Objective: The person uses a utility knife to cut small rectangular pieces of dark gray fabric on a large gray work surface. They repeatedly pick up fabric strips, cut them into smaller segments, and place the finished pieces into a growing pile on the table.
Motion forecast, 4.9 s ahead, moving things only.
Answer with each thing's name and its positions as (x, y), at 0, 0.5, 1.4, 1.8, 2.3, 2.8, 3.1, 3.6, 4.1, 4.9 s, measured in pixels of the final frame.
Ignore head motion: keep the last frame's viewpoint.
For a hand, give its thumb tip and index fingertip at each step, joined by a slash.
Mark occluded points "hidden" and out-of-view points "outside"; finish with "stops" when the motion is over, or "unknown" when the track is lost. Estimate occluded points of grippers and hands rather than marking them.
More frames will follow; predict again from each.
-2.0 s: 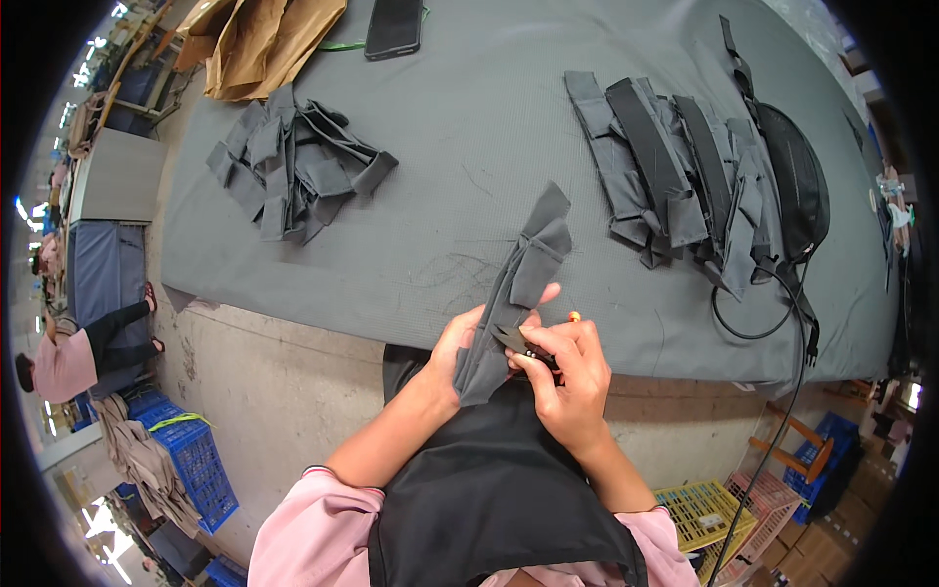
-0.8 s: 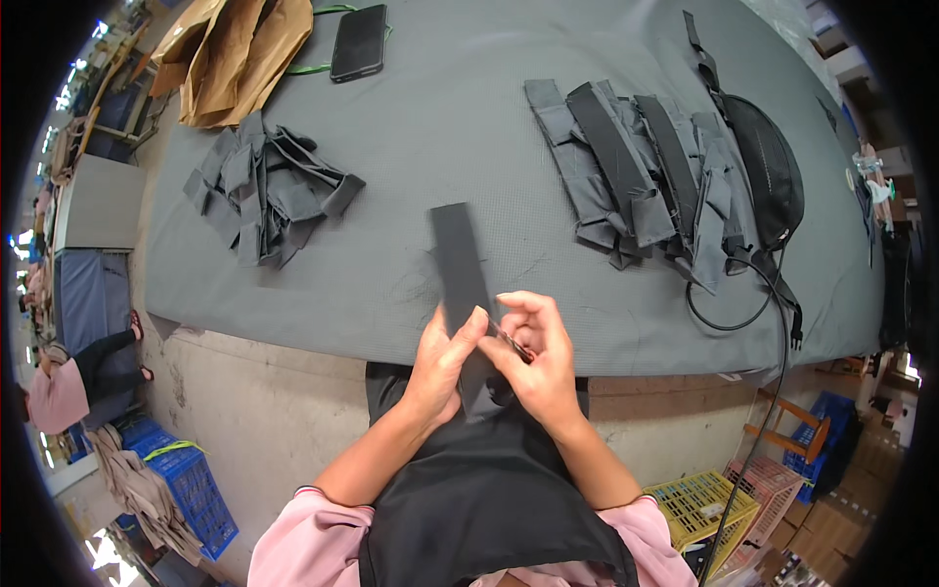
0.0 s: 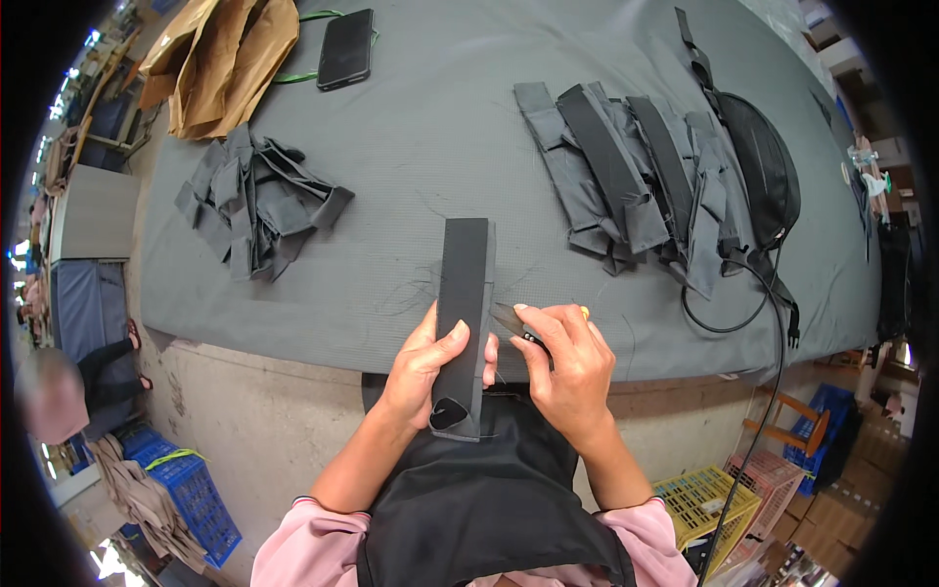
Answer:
dark gray fabric strip with loop: (465, 320) (459, 322) (472, 336) (473, 341) (482, 344) (496, 359) (481, 363) (472, 375) (460, 380) (483, 297)
black thread snips: (519, 326) (514, 334) (535, 328) (542, 334) (512, 325) (556, 286) (555, 311) (583, 323) (562, 335) (562, 321)
left hand: (464, 319)/(481, 301) (458, 314)/(476, 302) (473, 336)/(490, 318) (474, 344)/(488, 326) (492, 350)/(497, 330) (488, 351)/(520, 326) (477, 316)/(510, 287) (473, 322)/(517, 359) (461, 328)/(499, 368) (489, 339)/(492, 298)
right hand: (522, 336)/(526, 309) (519, 343)/(522, 318) (532, 335)/(536, 312) (535, 340)/(541, 320) (512, 334)/(517, 312) (520, 300)/(521, 296) (539, 318)/(555, 288) (561, 323)/(568, 296) (541, 341)/(544, 314) (556, 325)/(565, 303)

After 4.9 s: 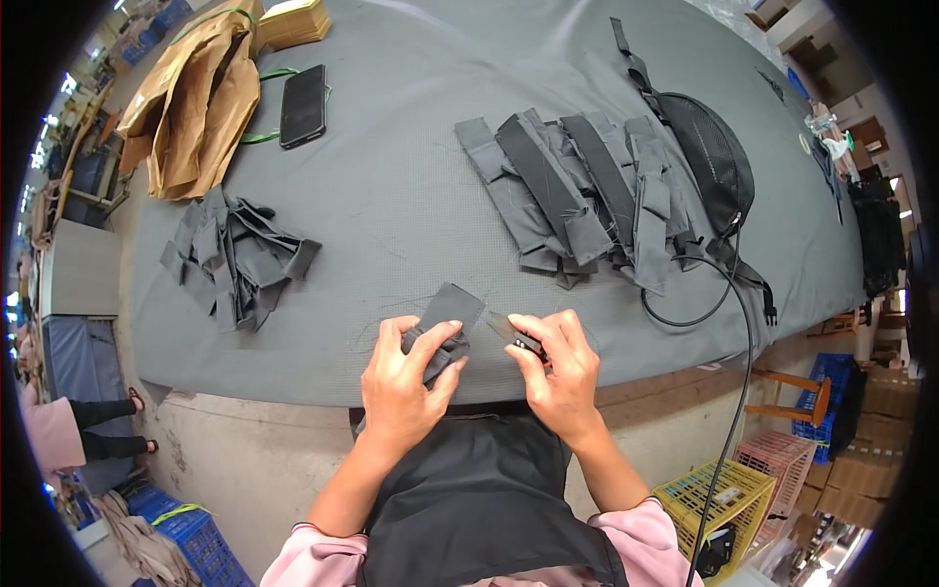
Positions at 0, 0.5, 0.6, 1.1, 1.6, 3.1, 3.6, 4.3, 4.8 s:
dark gray fabric strip with loop: (445, 326) (447, 332) (447, 334) (448, 343) (451, 345) (451, 380) (449, 380) (453, 376) (452, 391)
black thread snips: (519, 339) (528, 327) (529, 326) (534, 326) (527, 331) (514, 313) (488, 361) (480, 355) (486, 368)
left hand: (456, 364)/(451, 325) (450, 371)/(454, 335) (450, 374)/(454, 337) (442, 383)/(450, 349) (450, 387)/(454, 352) (462, 362)/(467, 346) (465, 365)/(461, 342) (469, 372)/(462, 336) (466, 400)/(467, 352)
right hand: (516, 343)/(519, 321) (522, 337)/(520, 313) (521, 339)/(518, 313) (530, 343)/(519, 318) (529, 349)/(515, 322) (508, 322)/(511, 298) (493, 369)/(493, 347) (489, 364)/(485, 344) (498, 378)/(493, 357)

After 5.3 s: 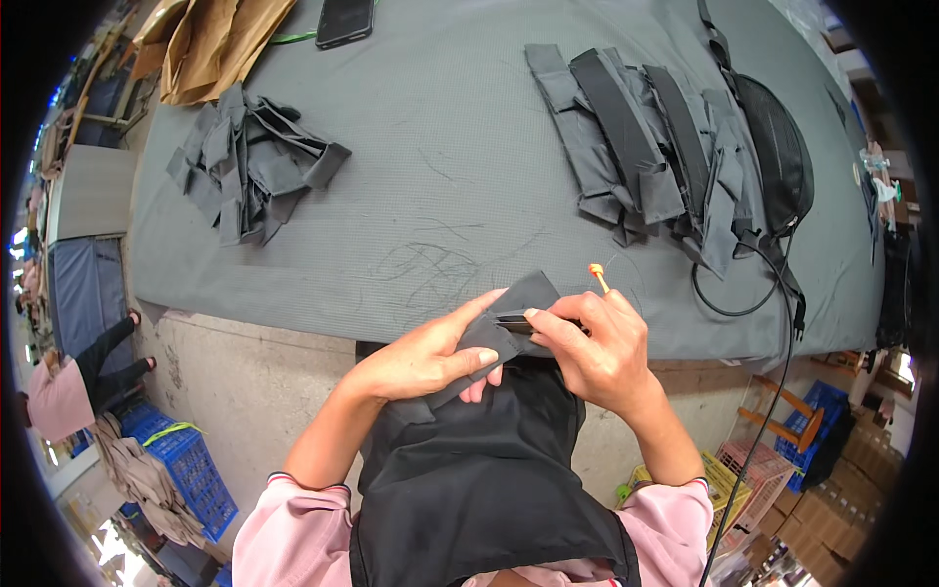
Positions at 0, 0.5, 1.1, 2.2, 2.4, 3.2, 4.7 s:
dark gray fabric strip with loop: (481, 342) (479, 345) (485, 342) (513, 292) (512, 291) (494, 323) (488, 291)
black thread snips: (521, 323) (545, 330) (532, 325) (522, 311) (548, 320) (534, 297) (556, 296)
left hand: (495, 356)/(502, 297) (500, 359)/(508, 304) (504, 357)/(512, 303) (504, 331)/(493, 261) (510, 327)/(495, 257) (507, 334)/(505, 319) (479, 308)/(486, 278)
right hand: (543, 333)/(537, 313) (544, 340)/(544, 312) (547, 335)/(548, 316) (531, 324)/(537, 300) (540, 318)/(552, 302) (504, 298)/(508, 277) (547, 301)/(561, 280)

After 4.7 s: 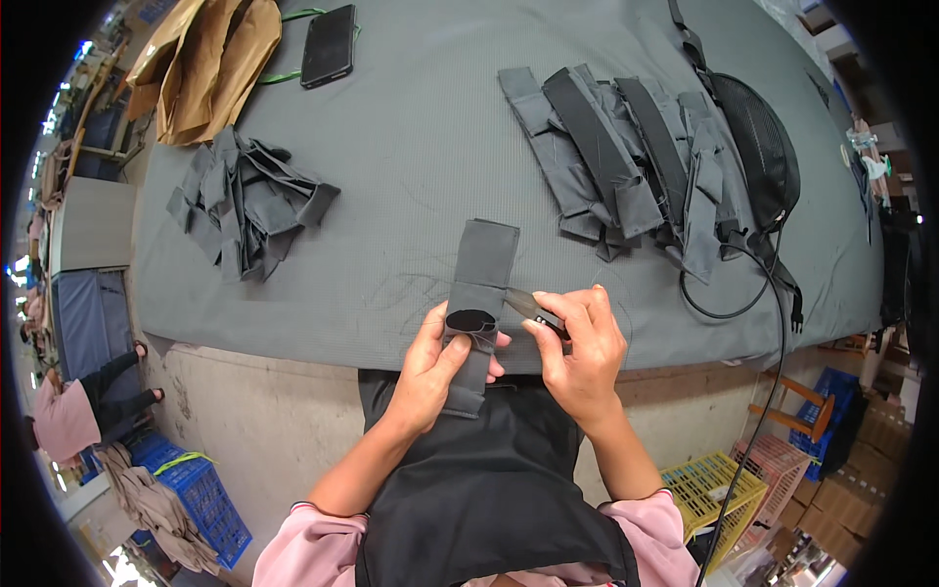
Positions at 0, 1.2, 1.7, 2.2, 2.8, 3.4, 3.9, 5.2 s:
dark gray fabric strip with loop: (475, 316) (481, 331) (488, 328) (498, 333) (502, 336) (495, 342) (430, 282) (428, 261)
black thread snips: (540, 316) (546, 323) (526, 320) (541, 322) (520, 321) (541, 324) (535, 340) (478, 373)
left hand: (467, 332)/(474, 303) (477, 353)/(477, 299) (491, 358)/(477, 301) (499, 361)/(486, 307) (502, 369)/(494, 315) (499, 362)/(492, 311) (417, 263)/(436, 251) (408, 233)/(423, 226)
right hand: (532, 321)/(542, 300) (531, 325)/(539, 306) (524, 330)/(518, 305) (529, 329)/(531, 307) (545, 338)/(528, 310) (535, 333)/(532, 309) (521, 345)/(531, 323) (477, 377)/(477, 358)

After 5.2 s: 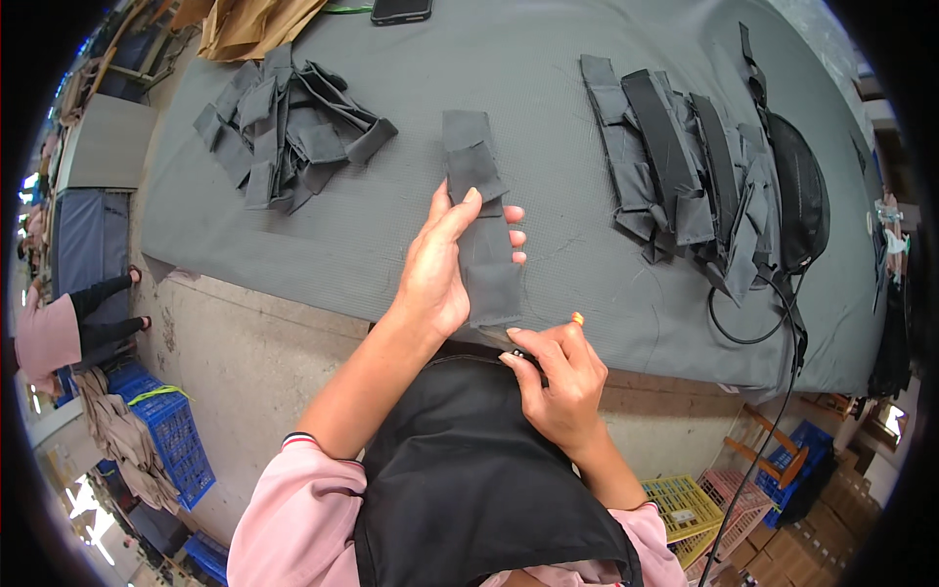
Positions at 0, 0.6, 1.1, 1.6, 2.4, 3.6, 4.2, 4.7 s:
dark gray fabric strip with loop: (483, 223) (476, 219) (490, 222) (491, 241) (499, 250) (511, 253) (516, 270) (526, 301)
black thread snips: (514, 349) (501, 340) (560, 336) (513, 369) (535, 325) (510, 335) (553, 310) (600, 254)
left hand: (471, 189)/(484, 187) (463, 189)/(462, 172) (478, 196)/(494, 183) (490, 200)/(493, 182) (499, 212)/(507, 196) (502, 227)/(510, 199) (506, 254)/(504, 219) (527, 325)/(518, 299)
right hand: (510, 353)/(518, 333) (502, 346)/(511, 326) (532, 340)/(553, 306) (497, 379)/(501, 345) (540, 337)/(548, 314) (513, 346)/(521, 325) (529, 311)/(548, 267) (574, 249)/(576, 262)

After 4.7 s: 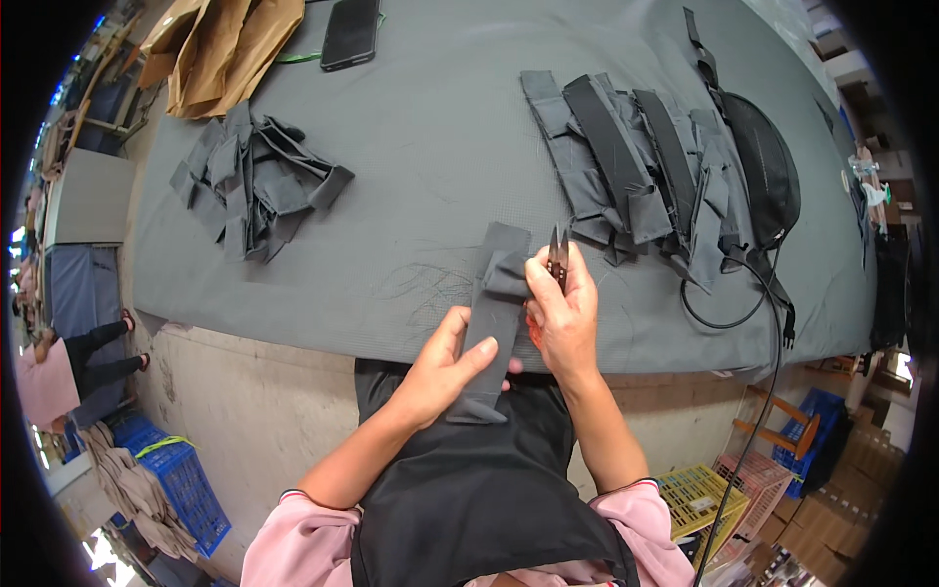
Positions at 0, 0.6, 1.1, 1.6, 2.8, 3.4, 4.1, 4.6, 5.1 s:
dark gray fabric strip with loop: (493, 320) (474, 328) (480, 328) (480, 333) (470, 286) (474, 292) (479, 291) (496, 300) (475, 285)
black thread snips: (558, 266) (547, 335) (534, 330) (527, 331) (531, 327) (529, 324) (535, 318) (538, 327) (540, 356)
left hand: (496, 343)/(488, 318) (481, 335)/(472, 309) (482, 347)/(478, 320) (483, 346)/(472, 329) (476, 303)/(467, 308) (483, 311)/(471, 316) (473, 304)/(477, 298) (483, 311)/(484, 306) (487, 291)/(489, 307)
right hand: (532, 264)/(536, 276) (530, 340)/(543, 311) (529, 339)/(534, 314) (520, 343)/(525, 317) (521, 334)/(537, 309) (522, 325)/(531, 307) (521, 327)/(534, 306) (523, 331)/(533, 312) (530, 343)/(533, 311)

